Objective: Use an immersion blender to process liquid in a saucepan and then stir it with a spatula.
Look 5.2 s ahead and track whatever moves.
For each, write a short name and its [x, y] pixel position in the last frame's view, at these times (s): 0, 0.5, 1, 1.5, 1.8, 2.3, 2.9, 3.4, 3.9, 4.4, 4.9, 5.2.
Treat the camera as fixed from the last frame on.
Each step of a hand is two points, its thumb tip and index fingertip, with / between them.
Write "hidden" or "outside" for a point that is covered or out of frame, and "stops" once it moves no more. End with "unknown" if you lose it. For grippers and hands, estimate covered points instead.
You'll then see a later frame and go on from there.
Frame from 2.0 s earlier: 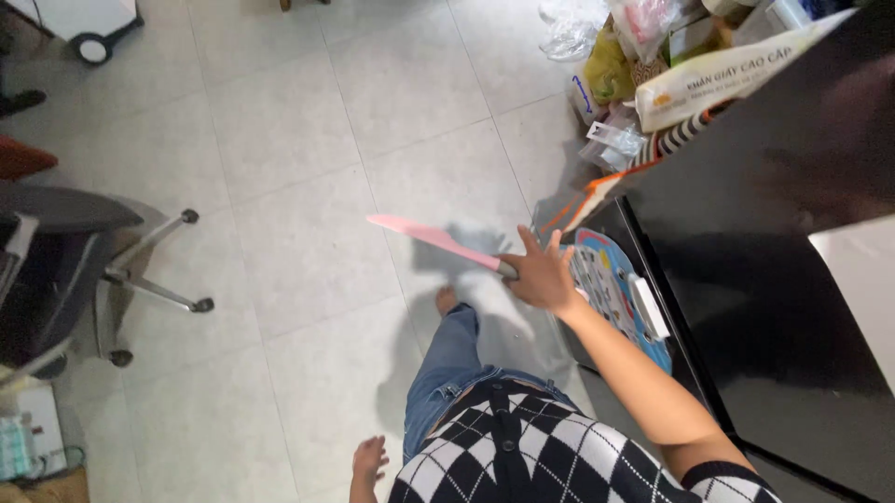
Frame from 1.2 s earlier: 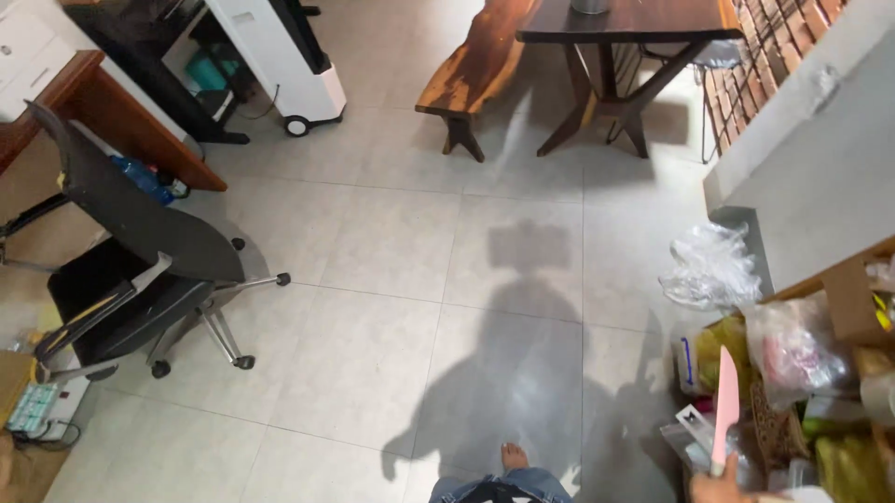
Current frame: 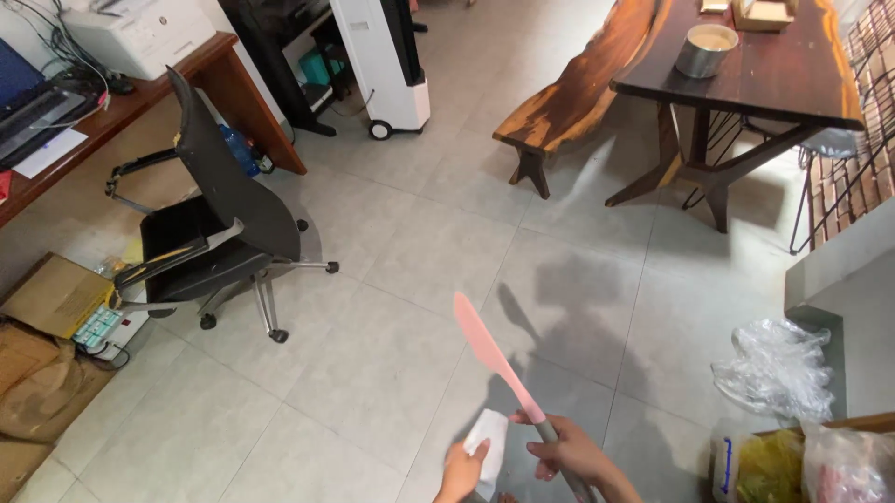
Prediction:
pink spatula with grey handle: [523, 395] [468, 406] [486, 416] [437, 436] [348, 464] outside outside outside outside hidden hidden hidden
white paper tissue: [487, 444] [473, 375] [320, 347] [387, 412] [330, 500] outside outside outside outside outside hidden hidden
left hand: [488, 439]/[489, 435] [413, 366]/[447, 351] [266, 361]/[315, 322] [315, 423]/[364, 377] outside/[352, 474] outside outside outside outside outside unknown
right hand: [529, 450]/[512, 421] [491, 450]/[484, 411] [509, 469]/[502, 433] [464, 466]/[460, 479] [370, 488]/outside outside outside outside outside unknown

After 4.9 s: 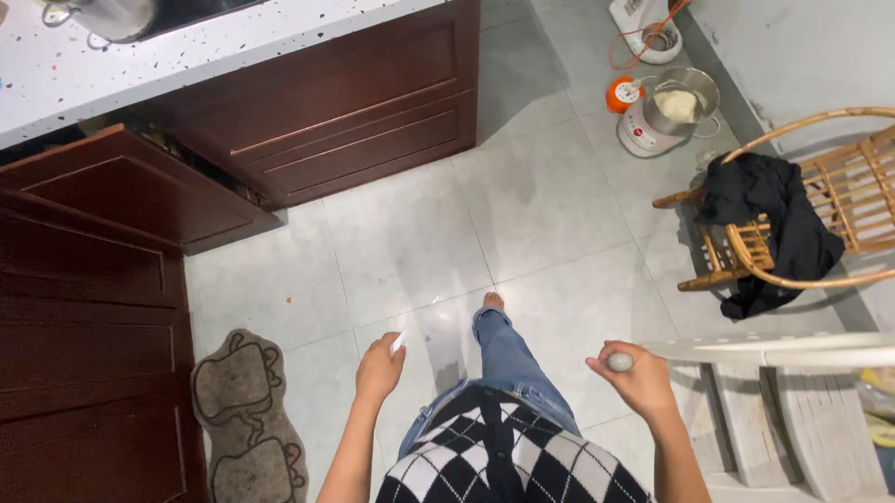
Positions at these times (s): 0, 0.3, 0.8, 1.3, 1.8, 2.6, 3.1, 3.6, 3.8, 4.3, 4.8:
pink spatula with grey handle: [615, 362] [641, 148] outside outside outside outside outside outside outside outside outside
left hand: [400, 348]/[396, 336] [387, 300]/[377, 295] [386, 156]/[380, 175] [396, 115]/[395, 127] [410, 77]/[407, 85] [416, 69]/[413, 78] [415, 73]/[410, 88] [419, 69]/[414, 84] [420, 70]/[415, 81] [416, 76]/[412, 88] [416, 78]/[410, 90]
right hand: [589, 363]/[602, 363] [657, 163]/[663, 155] outside outside outside outside outside outside outside outside outside

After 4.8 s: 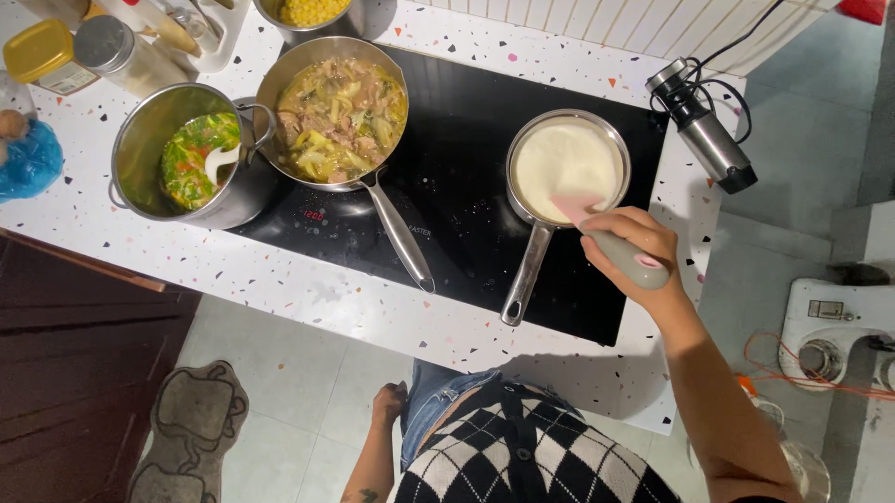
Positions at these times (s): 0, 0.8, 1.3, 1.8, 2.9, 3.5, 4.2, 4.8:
pink spatula with grey handle: [594, 229] [590, 226] [644, 185] [625, 166] [604, 158] [622, 149] [642, 123] [636, 163]
right hand: [586, 238]/[589, 223] [583, 232]/[585, 218] [667, 192]/[667, 186] [647, 169]/[645, 162] [607, 161]/[614, 149] [626, 158]/[633, 151] [659, 89]/[660, 98] [673, 145]/[666, 152]

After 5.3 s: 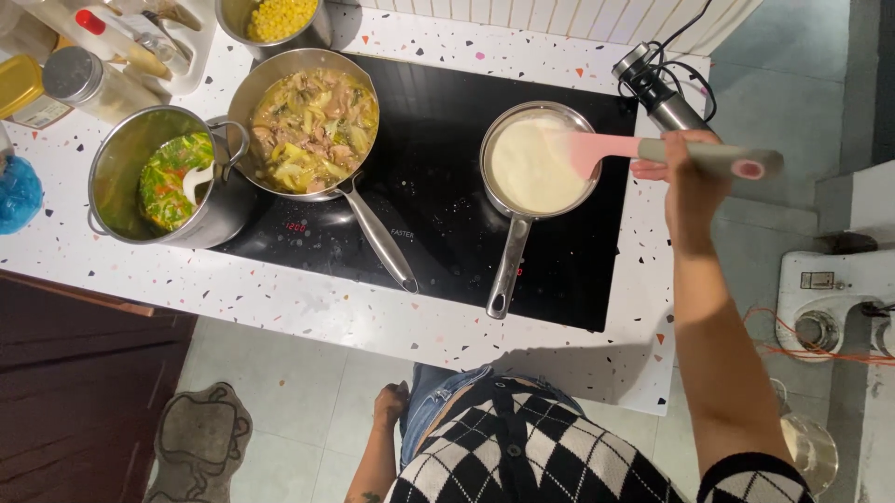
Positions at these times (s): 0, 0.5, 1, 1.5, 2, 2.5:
pink spatula with grey handle: [642, 148] [629, 155] [639, 160] [639, 160] [674, 154] [652, 158]
right hand: [676, 137]/[673, 135] [665, 137]/[655, 142] [675, 143]/[669, 148] [671, 143]/[668, 145] [721, 143]/[712, 143] [672, 145]/[672, 148]

